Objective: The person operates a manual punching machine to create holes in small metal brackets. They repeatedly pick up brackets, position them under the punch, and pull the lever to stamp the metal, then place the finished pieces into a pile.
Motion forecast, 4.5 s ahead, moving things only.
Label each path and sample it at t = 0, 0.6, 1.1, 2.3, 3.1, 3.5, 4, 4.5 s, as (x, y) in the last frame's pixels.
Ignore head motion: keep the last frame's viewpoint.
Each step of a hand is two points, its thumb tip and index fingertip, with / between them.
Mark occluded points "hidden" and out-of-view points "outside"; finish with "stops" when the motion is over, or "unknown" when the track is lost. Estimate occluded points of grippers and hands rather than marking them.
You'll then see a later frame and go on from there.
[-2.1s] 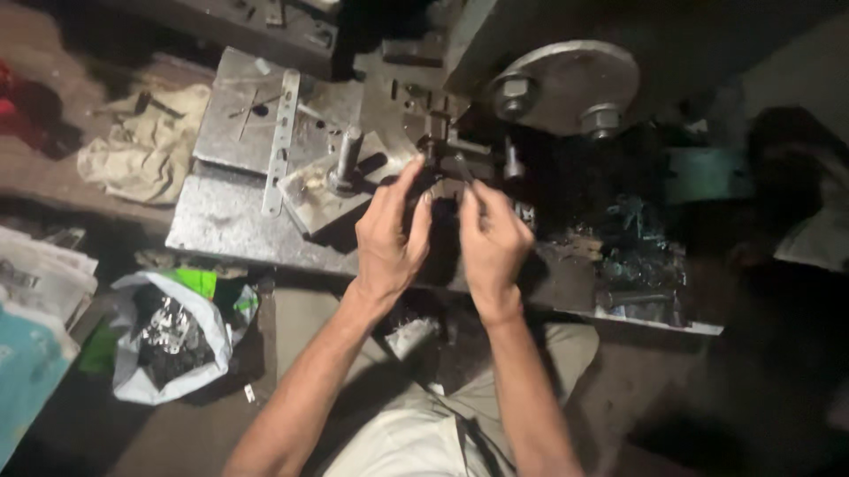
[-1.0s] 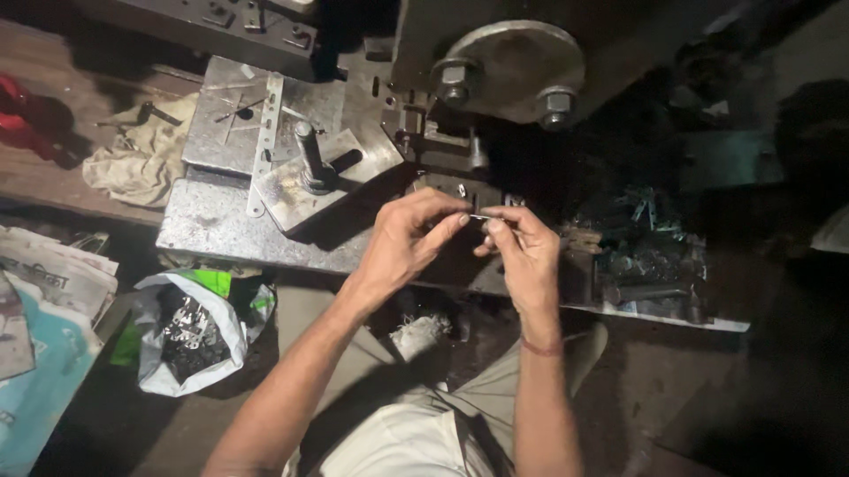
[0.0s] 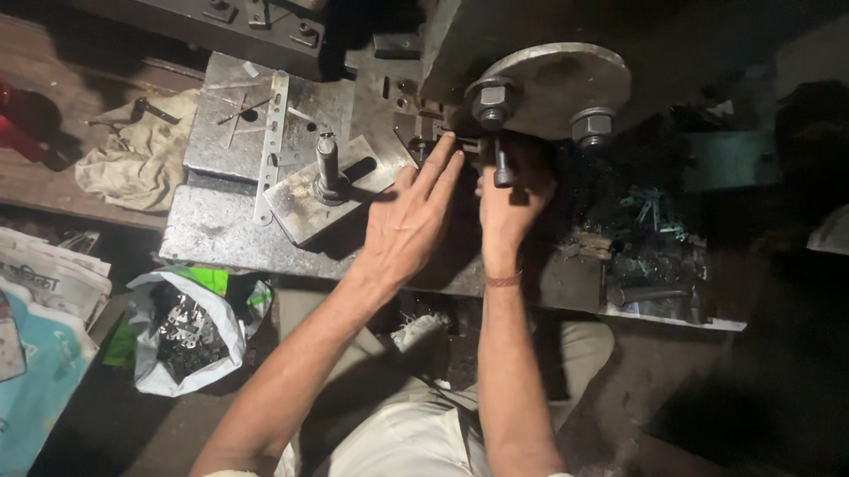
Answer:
small flat metal bracket: hidden hidden (587, 251) (472, 286) (492, 210) (499, 171) hidden hidden
left hand: (429, 205)/(454, 151) (420, 199)/(442, 140) (403, 239)/(409, 222) (471, 281)/(474, 261) (420, 230)/(412, 198) (409, 219)/(401, 193) (434, 164)/(416, 84) (406, 134)/(396, 51)
right hand: (493, 157)/(500, 154) (512, 186)/(518, 173) (589, 259)/(599, 248) (474, 305)/(486, 287) (493, 244)/(504, 224) (490, 167)/(483, 186) (497, 171)/(496, 168) (517, 169)/(513, 165)

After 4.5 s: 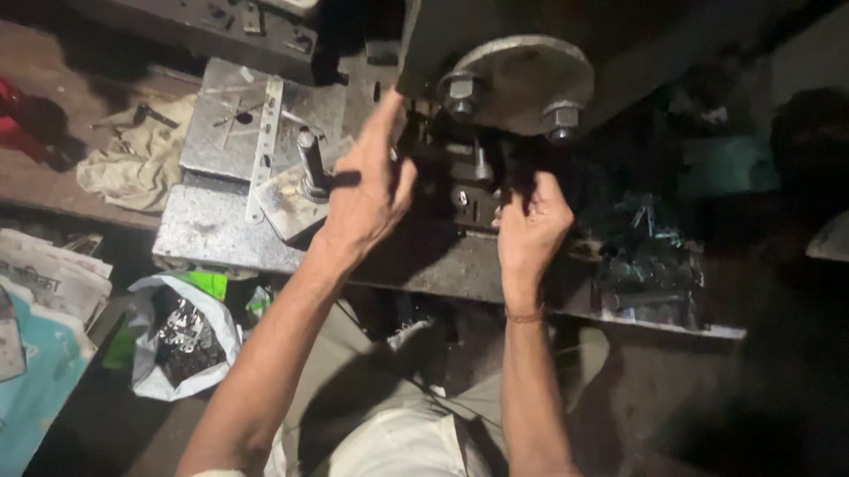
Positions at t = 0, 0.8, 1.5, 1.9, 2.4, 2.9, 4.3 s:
small flat metal bracket: hidden (498, 179) (464, 218) (490, 197) hidden hidden hidden
left hand: (406, 155)/(394, 82) (406, 175)/(413, 127) (448, 223)/(443, 212) (440, 203)/(441, 174) (432, 212)/(456, 169) (430, 211)/(449, 159) (418, 271)/(414, 235)
right hand: (512, 183)/(509, 180) (492, 183)/(503, 194) (474, 221)/(472, 214) (507, 185)/(513, 185) (489, 169)/(525, 167) (479, 178)/(480, 175) (476, 266)/(476, 255)

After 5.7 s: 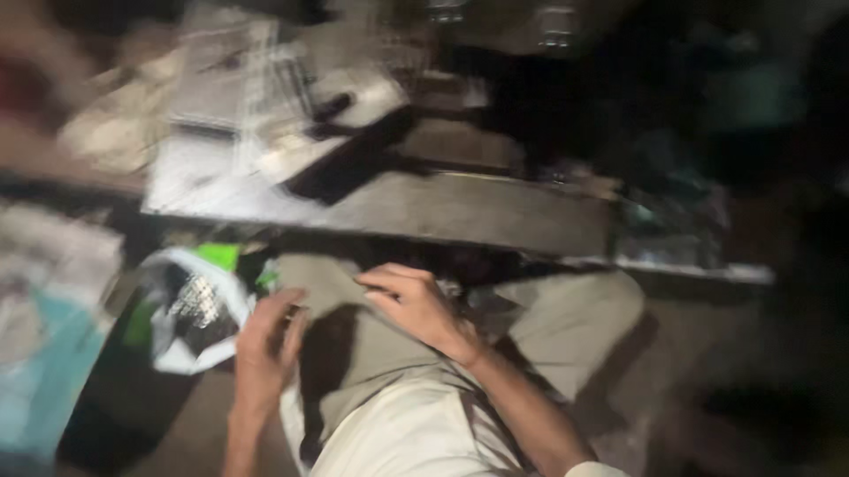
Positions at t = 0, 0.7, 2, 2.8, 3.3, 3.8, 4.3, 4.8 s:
handful of perforated metal brackets: hidden hidden (698, 193) (690, 172) (689, 172) (679, 172) (689, 158) (700, 148)
left hand: (304, 315)/(300, 289) (541, 238)/(549, 216) (553, 231)/(556, 207) (545, 234)/(541, 206) (541, 239)/(533, 206) (543, 246)/(541, 216) (535, 254)/(534, 223) (544, 253)/(539, 221)
right hand: (373, 293)/(367, 274) (568, 150)/(583, 135) (689, 188)/(720, 191) (665, 157)/(708, 163) (678, 146)/(701, 148) (668, 151)/(678, 143) (675, 139)/(684, 132) (680, 135)/(685, 128)

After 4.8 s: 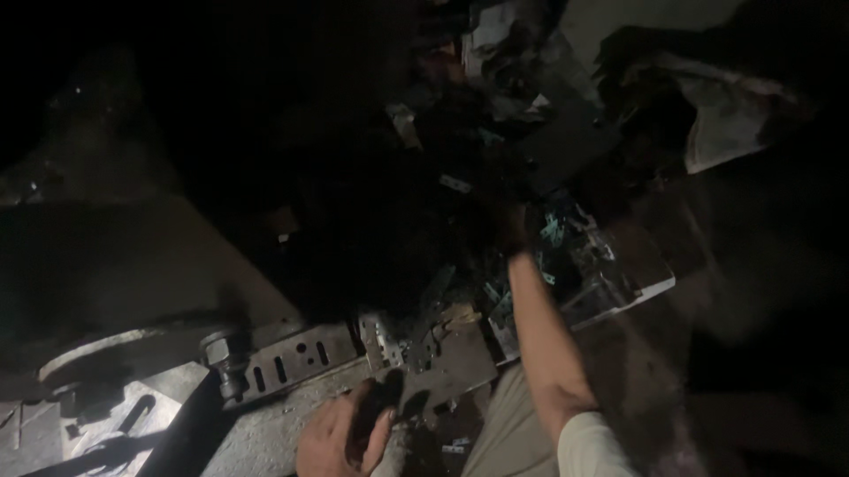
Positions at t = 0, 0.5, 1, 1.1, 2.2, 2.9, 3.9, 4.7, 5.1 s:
handful of perforated metal brackets: (501, 208) (488, 213) (500, 178) (494, 181) (398, 316) (407, 334) stops
handful of perforated metal brackets: hidden hidden hidden hidden hidden hidden (562, 233) (542, 230) (533, 242)
left hand: (385, 419)/(367, 390) (389, 413)/(368, 386) (372, 417)/(350, 394) (369, 416)/(348, 394) (360, 417)/(348, 402) (381, 407)/(363, 397) (384, 408)/(363, 397) (378, 408)/(357, 398) (382, 410)/(359, 391)
right hand: (486, 200)/(489, 191) (475, 204)/(473, 198) (515, 170)/(508, 158) (508, 173)/(503, 160) (410, 253)/(409, 238) (552, 219)/(567, 200) (527, 233)/(532, 230) (531, 230)/(533, 208) (521, 230)/(516, 215)

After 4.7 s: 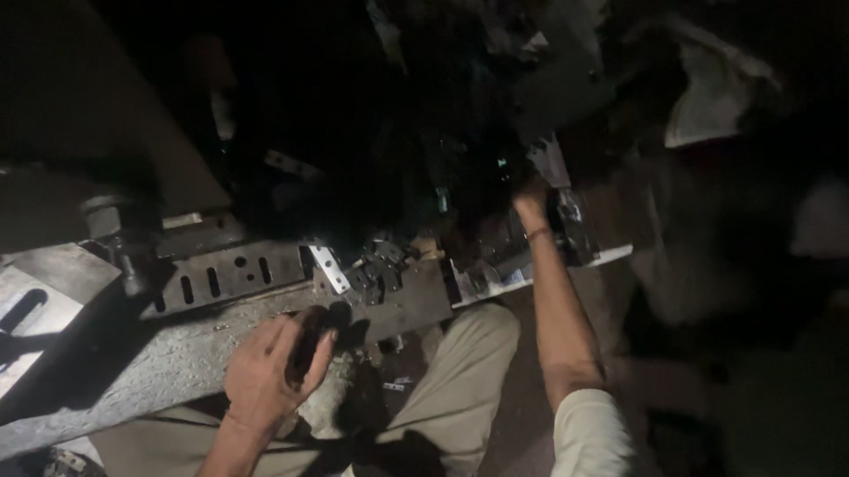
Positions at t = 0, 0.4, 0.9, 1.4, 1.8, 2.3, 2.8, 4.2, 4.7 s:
handful of perforated metal brackets: (517, 179) (507, 189) (485, 197) (482, 203) (475, 209) (474, 207) (472, 204) (487, 170) (492, 166)
left hand: (328, 336)/(306, 323) (332, 337)/(309, 317) (332, 340)/(307, 316) (327, 340)/(304, 316) (329, 339)/(306, 316) (331, 339)/(309, 314) (328, 337)/(308, 314) (317, 357)/(304, 316) (315, 359)/(303, 317)
right hand: (506, 176)/(512, 153) (497, 175)/(494, 158) (479, 211)/(487, 213) (475, 225)/(484, 222) (468, 229)/(477, 225) (462, 224)/(469, 215) (457, 203)/(459, 184) (477, 171)/(486, 159) (492, 158)/(497, 140)

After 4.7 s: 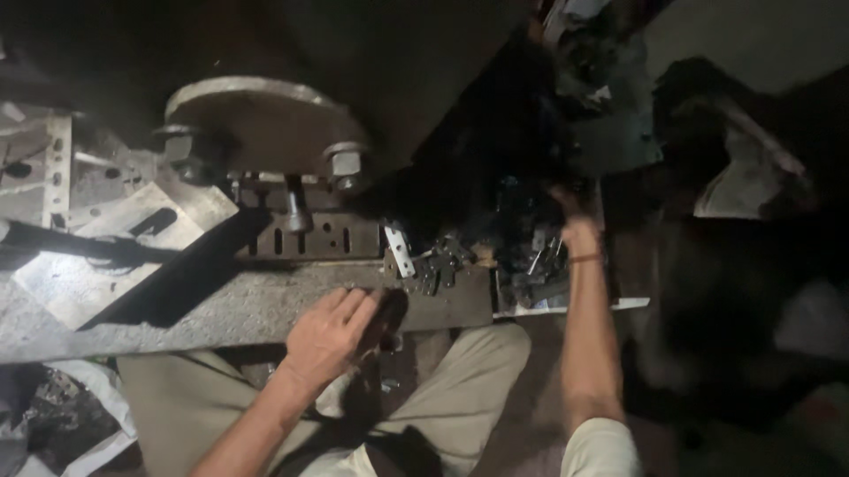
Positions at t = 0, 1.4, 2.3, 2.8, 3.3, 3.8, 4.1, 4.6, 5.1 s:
handful of perforated metal brackets: (544, 196) (404, 205) (361, 231) stops
small bunch of dark metal brackets: hidden hidden hidden (517, 265) (521, 246) (521, 239) (522, 233) (556, 216) (442, 185)
left hand: (375, 331)/(378, 289) (363, 320)/(358, 283) (374, 315)/(374, 296) (381, 319)/(372, 291) (386, 302)/(376, 275) (384, 308)/(380, 276) (374, 321)/(378, 269) (373, 324)/(375, 272) (371, 308)/(365, 273)
right hand: (547, 189)/(553, 174) (390, 176)/(419, 156) (527, 231)/(541, 213) (499, 289)/(532, 243) (499, 263)/(523, 225) (505, 256)/(523, 225) (509, 246)/(524, 224) (537, 221)/(549, 209) (422, 186)/(444, 161)

